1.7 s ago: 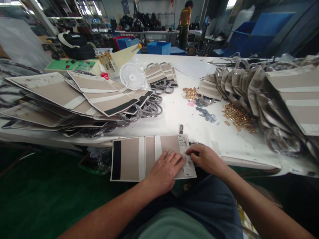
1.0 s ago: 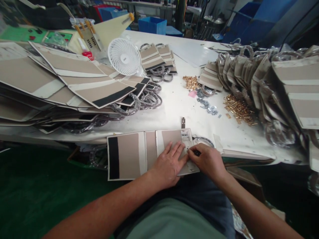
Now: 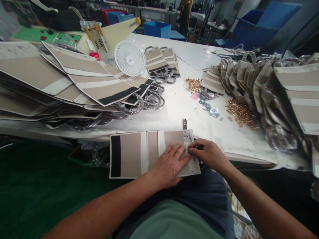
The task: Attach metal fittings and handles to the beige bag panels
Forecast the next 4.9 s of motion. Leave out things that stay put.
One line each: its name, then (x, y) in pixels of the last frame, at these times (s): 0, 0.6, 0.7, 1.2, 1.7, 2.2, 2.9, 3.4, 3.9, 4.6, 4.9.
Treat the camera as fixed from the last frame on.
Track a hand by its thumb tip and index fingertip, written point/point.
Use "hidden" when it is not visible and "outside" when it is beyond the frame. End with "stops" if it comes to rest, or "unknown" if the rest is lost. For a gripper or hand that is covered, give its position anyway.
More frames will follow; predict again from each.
beige and burgundy bag panel with handles: (153, 154) (152, 154) (152, 154) (152, 155) (154, 154) (153, 155) (151, 157) (154, 155) (169, 224) outside (218, 190)
tape-wrapped hand tool: (199, 147) (198, 147) (197, 146) (197, 145) (202, 139) (190, 145) (190, 143) (212, 159) (259, 218) hidden hidden
right hand: (190, 149)/(189, 149) (190, 147)/(186, 147) (190, 147)/(187, 147) (191, 146)/(190, 149) (221, 116)/(217, 126) (190, 123)/(192, 136) (194, 124)/(199, 141) (226, 138)/(227, 158) (248, 177)/(234, 151) unknown

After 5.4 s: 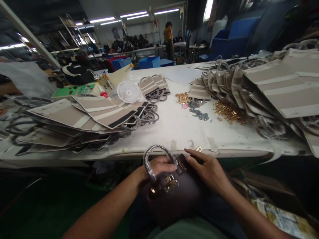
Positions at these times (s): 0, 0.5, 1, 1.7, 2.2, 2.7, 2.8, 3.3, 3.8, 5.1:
beige and burgundy bag panel with handles: (172, 191) (176, 186) (178, 187) (185, 197) (184, 188) (183, 189) (182, 186) (184, 176) (185, 174) (182, 162)
left hand: (179, 169)/(181, 168) (188, 161)/(190, 164) (189, 173)/(193, 171) (192, 180)/(193, 185) (193, 174)/(195, 176) (187, 168)/(189, 169) (183, 160)/(186, 165) (171, 159)/(165, 150) (171, 155)/(171, 154) (172, 152)/(169, 150)
right hand: (187, 159)/(186, 153) (193, 169)/(188, 160) (195, 167)/(199, 173) (202, 174)/(207, 188) (205, 166)/(208, 185) (198, 165)/(202, 180) (198, 162)/(206, 180) (200, 156)/(207, 174) (202, 155)/(208, 171) (164, 120)/(169, 125)

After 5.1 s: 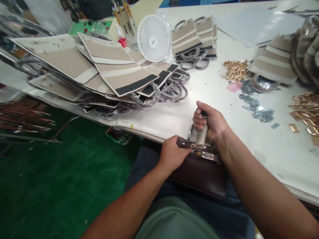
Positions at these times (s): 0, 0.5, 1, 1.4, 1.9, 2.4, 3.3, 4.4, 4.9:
beige and burgundy bag panel with handles: (199, 169) (199, 170) (199, 170) outside hidden (241, 208) (253, 188) (225, 183) (254, 199)
tape-wrapped hand tool: (202, 131) (199, 133) hidden hidden hidden hidden (216, 155) (194, 155) (232, 155)
small silver backing plate: hidden hidden hidden hidden hidden (200, 181) (201, 156) (197, 158) (200, 162)
right hand: (196, 103)/(200, 112) (192, 105)/(198, 114) (242, 179)/(240, 188) (211, 238)/(237, 201) unknown

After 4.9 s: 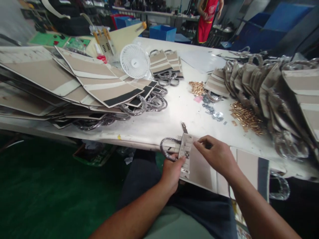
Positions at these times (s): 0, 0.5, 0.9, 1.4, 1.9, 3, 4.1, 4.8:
beige and burgundy bag panel with handles: (224, 171) (234, 171) (225, 166) (224, 162) (218, 158) (220, 169) (223, 169) (220, 168)
tape-wrapped hand tool: (207, 145) (213, 153) (216, 158) (216, 152) hidden (211, 160) hidden (214, 141)
small silver backing plate: hidden hidden hidden hidden (225, 120) (190, 135) (189, 133) (188, 138)
left hand: (188, 156)/(186, 157) (181, 156)/(180, 139) (181, 148)/(183, 135) (180, 147)/(183, 134) (178, 149)/(182, 135) (187, 153)/(185, 134) (184, 134)/(183, 128) (187, 136)/(184, 135)
right hand: (196, 143)/(198, 146) (194, 140)/(194, 144) (192, 144)/(188, 141) (191, 140)/(187, 139) (226, 121)/(224, 119) (192, 135)/(192, 140) (192, 138)/(191, 140) (215, 117)/(214, 127)

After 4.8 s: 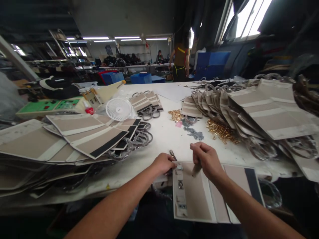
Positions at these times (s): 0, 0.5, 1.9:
tape-wrapped hand tool: (196, 169) (189, 162) (174, 160)
right hand: (190, 147)/(193, 155) (201, 145)/(201, 156) (166, 150)/(175, 161)

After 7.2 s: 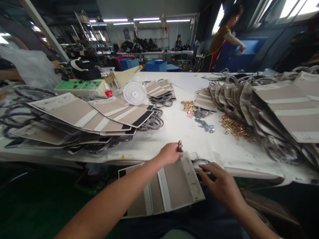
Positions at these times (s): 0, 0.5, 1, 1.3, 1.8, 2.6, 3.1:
beige bag panel with black strip and handles: (162, 188) (159, 177) (157, 168) (157, 187) (157, 186) (152, 179) (154, 182)

